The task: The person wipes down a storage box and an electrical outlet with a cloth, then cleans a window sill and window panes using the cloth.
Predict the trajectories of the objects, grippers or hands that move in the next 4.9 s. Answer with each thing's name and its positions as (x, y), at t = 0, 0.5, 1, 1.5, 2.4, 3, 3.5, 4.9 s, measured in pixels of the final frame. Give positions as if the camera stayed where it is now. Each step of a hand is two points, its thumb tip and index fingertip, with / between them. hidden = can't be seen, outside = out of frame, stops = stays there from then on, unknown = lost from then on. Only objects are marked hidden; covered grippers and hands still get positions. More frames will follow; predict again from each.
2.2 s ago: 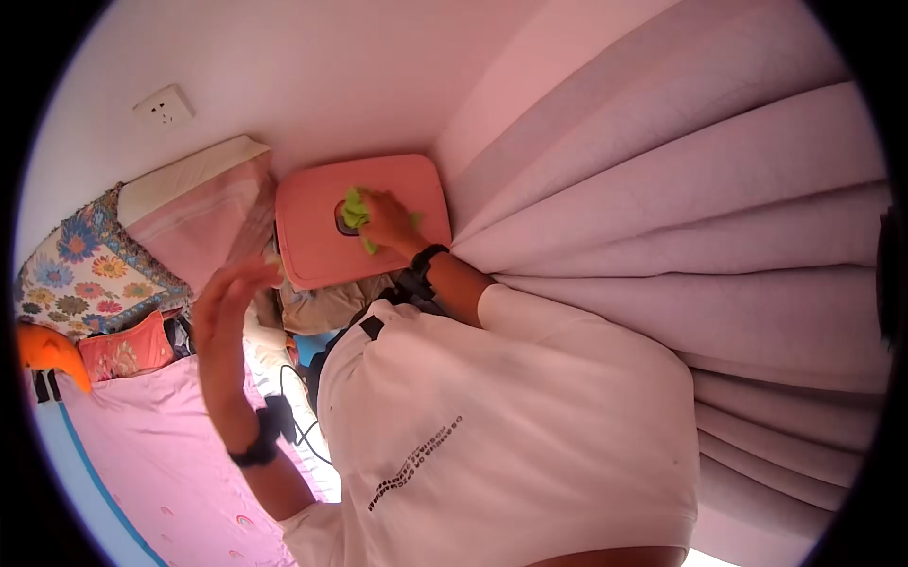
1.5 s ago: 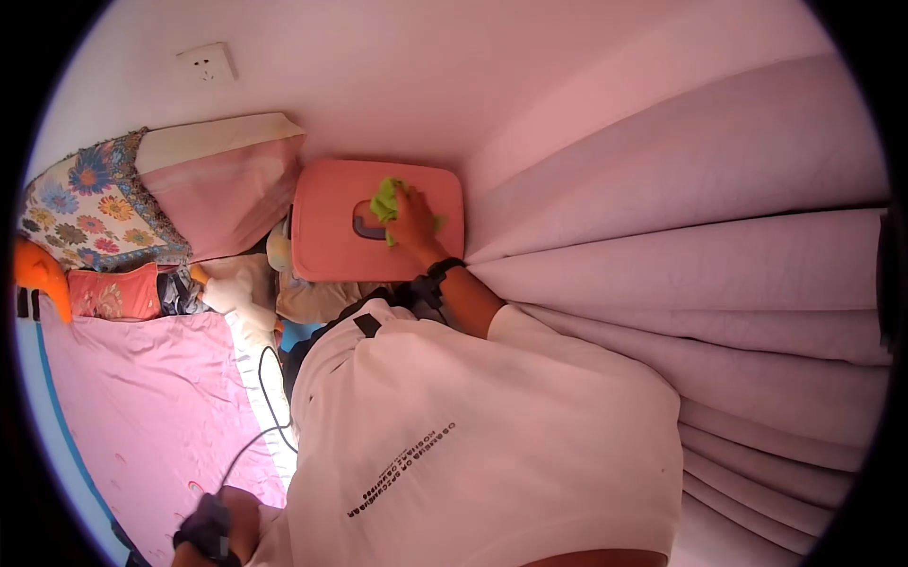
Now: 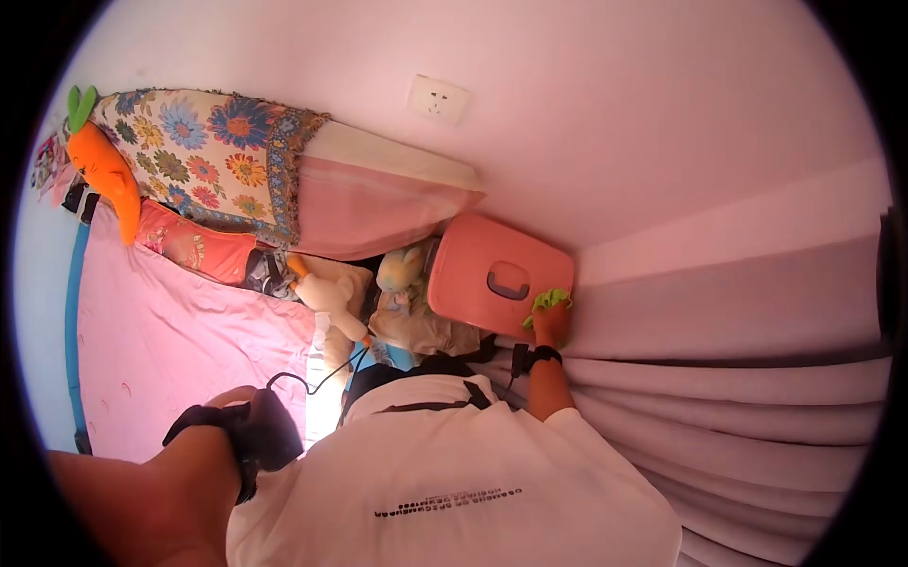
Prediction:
green cloth: (548, 303) (464, 198) (425, 150) (438, 117) (440, 141) (471, 154) (467, 232) (482, 267)
right hand: (537, 299)/(557, 294) (465, 211)/(484, 179) (427, 162)/(441, 136) (546, 200)/(532, 110) (732, 419)/(717, 387) (815, 428)/(761, 494) (630, 431)/(607, 414) (770, 408)/(780, 386)

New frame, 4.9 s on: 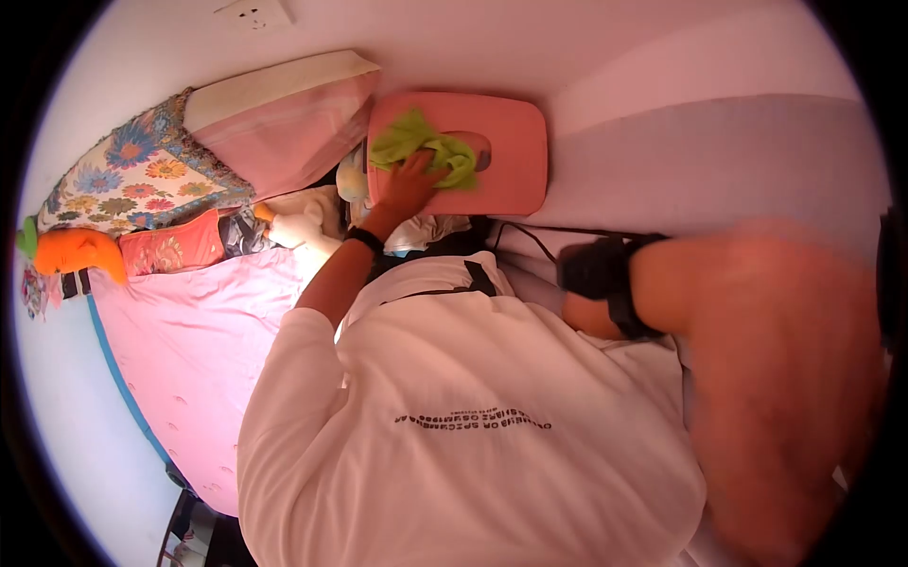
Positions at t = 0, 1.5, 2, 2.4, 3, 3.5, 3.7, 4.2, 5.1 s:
green cloth: (423, 147) (430, 144) (464, 149) (456, 210) (439, 164) (502, 171) (454, 177) (506, 165) (475, 195)
left hand: (434, 187)/(447, 165) (399, 191)/(400, 161) (433, 201)/(409, 163) (435, 205)/(408, 162) (301, 435)/(366, 450) (423, 511)/(446, 515) (393, 468)/(412, 469) (281, 270)/(282, 257) (393, 201)/(386, 174)
right hand: (769, 538)/(804, 526) (440, 160)/(437, 135) (461, 156)/(466, 146) (450, 200)/(449, 198) (441, 180)/(446, 148) (506, 188)/(523, 164) (461, 195)/(462, 164) (499, 182)/(511, 156) (467, 217)/(477, 187)

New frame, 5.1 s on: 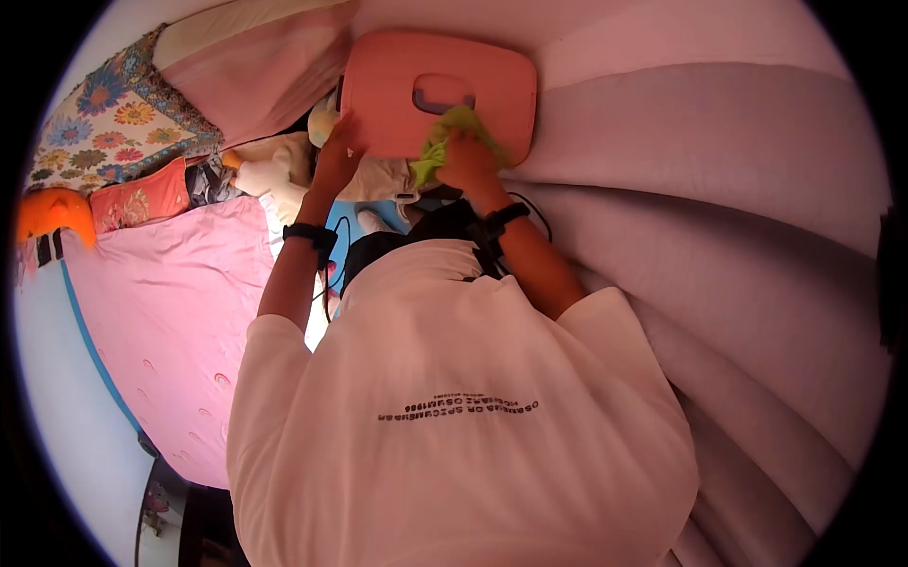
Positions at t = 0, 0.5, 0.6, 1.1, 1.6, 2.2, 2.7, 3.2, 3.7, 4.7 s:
green cloth: (453, 140) (446, 147) (452, 146) (417, 150) (383, 138) (444, 54) (354, 77) (519, 108) (394, 134) (486, 105)
left hand: (362, 141)/(357, 113) (360, 144)/(352, 116) (363, 145)/(354, 118) (362, 147)/(352, 139) (363, 149)/(347, 141) (362, 149)/(345, 141) (361, 145)/(334, 115) stops
right hand: (442, 163)/(455, 131) (451, 161)/(452, 131) (457, 162)/(463, 132) (434, 164)/(420, 135) (392, 151)/(387, 116) (447, 65)/(451, 36) (355, 92)/(356, 60) (502, 96)/(526, 87) (386, 143)/(394, 112) (472, 107)/(474, 93)

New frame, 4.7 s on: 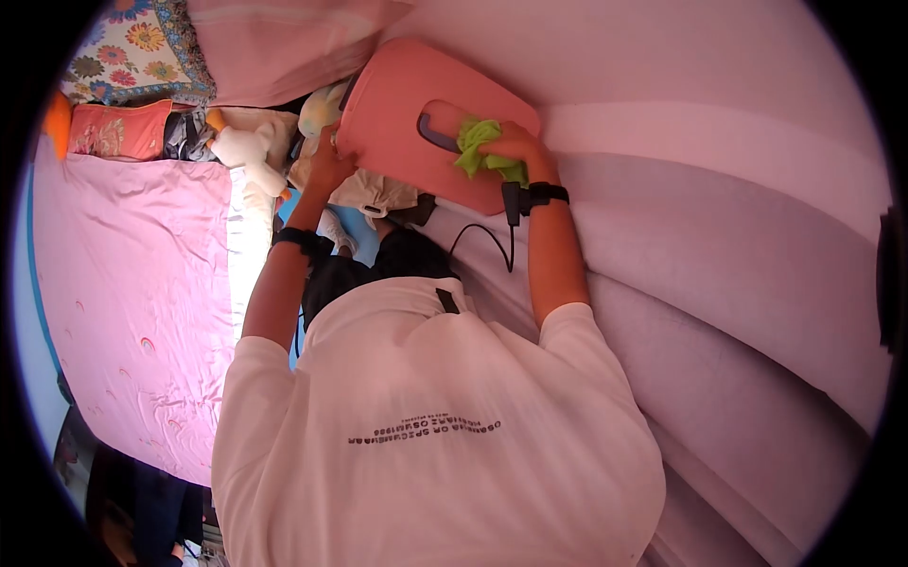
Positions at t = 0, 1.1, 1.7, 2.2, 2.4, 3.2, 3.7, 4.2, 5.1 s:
green cloth: (485, 149) (506, 116) (513, 105) (359, 66) (380, 72) (454, 182) (441, 180) (484, 199) (386, 200)
left hand: (356, 149)/(339, 116) (386, 165)/(407, 129) (390, 161)/(417, 137) (385, 171)/(397, 148) (383, 161)/(407, 136) (383, 165)/(416, 143) (386, 172)/(426, 146) (426, 255)/(432, 279) (333, 118)/(347, 120)
right hand: (472, 147)/(477, 133) (499, 125)/(517, 104) (509, 104)/(518, 94) (361, 70)/(364, 61) (385, 89)/(385, 65) (441, 195)/(462, 167) (429, 195)/(453, 174) (471, 199)/(501, 192) (383, 202)/(399, 177)

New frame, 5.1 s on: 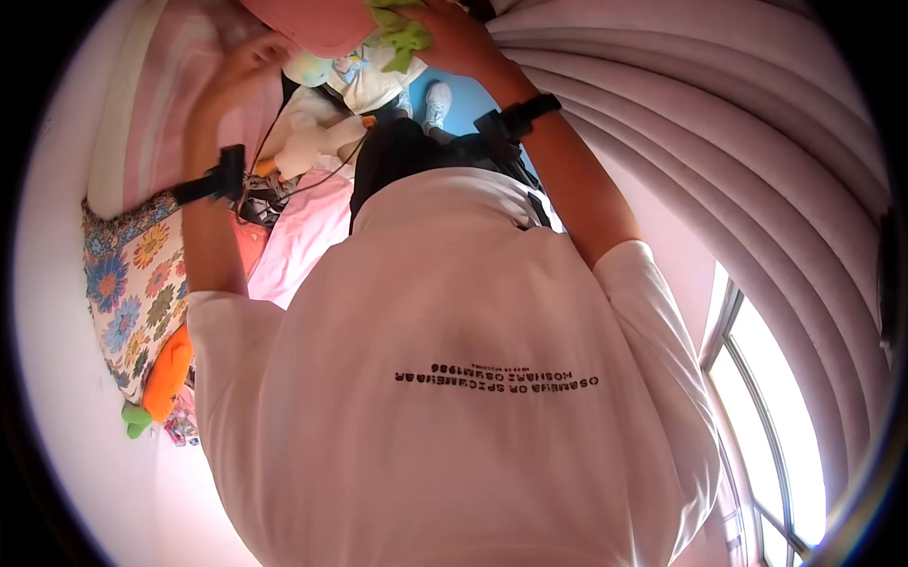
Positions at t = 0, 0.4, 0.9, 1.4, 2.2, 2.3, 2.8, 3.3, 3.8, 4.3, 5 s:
green cloth: (400, 31) outside (341, 41) outside outside outside outside outside (334, 1) (384, 4) outside
left hand: (282, 60)/(293, 45) (369, 151)/(386, 130) (348, 178)/(354, 169) (307, 48)/(315, 32) outside outside (330, 16)/outside outside (292, 16)/outside (333, 36)/(355, 11) outside
right hand: (402, 36)/(377, 7) (455, 17)/outside (369, 68)/(340, 46) outside unknown

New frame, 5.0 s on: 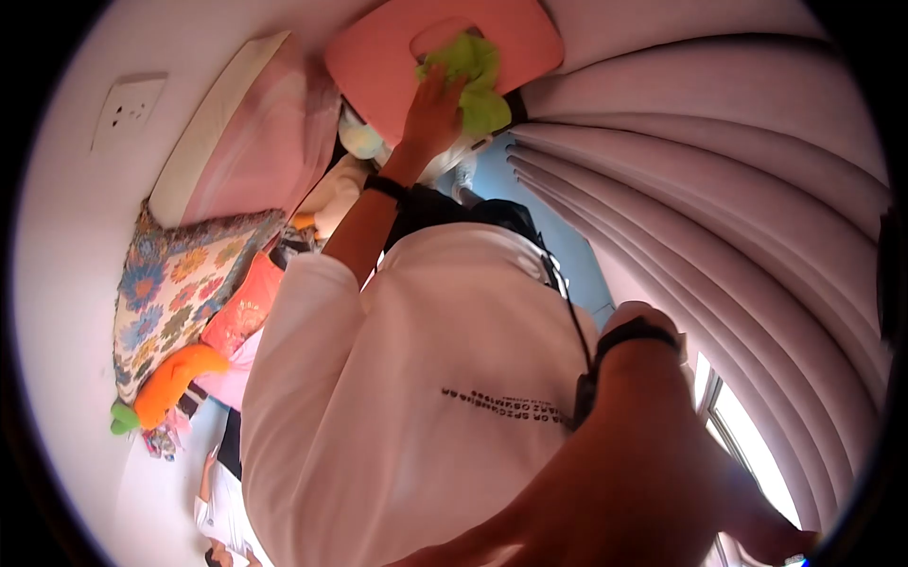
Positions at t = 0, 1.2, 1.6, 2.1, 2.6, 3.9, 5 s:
green cloth: (471, 79) (395, 105) (475, 43) (408, 108) (492, 73) (523, 95) (496, 86)
pink storage box lid with handle: (443, 50) (443, 50) (443, 50) (443, 50) (443, 50) (451, 1) (413, 20)
left hand: (450, 103)/(460, 71) (404, 123)/(388, 93) (474, 73)/(479, 43) (368, 140)/(362, 147) (447, 140)/(461, 101) (383, 57)/(410, 21) (371, 72)/(390, 38)
right hand: (602, 511)/(495, 458) (428, 119)/(407, 110) (531, 51)/(527, 32) (395, 128)/(423, 104) (511, 76)/(524, 50) (549, 78)/(552, 69) (505, 82)/(514, 71)

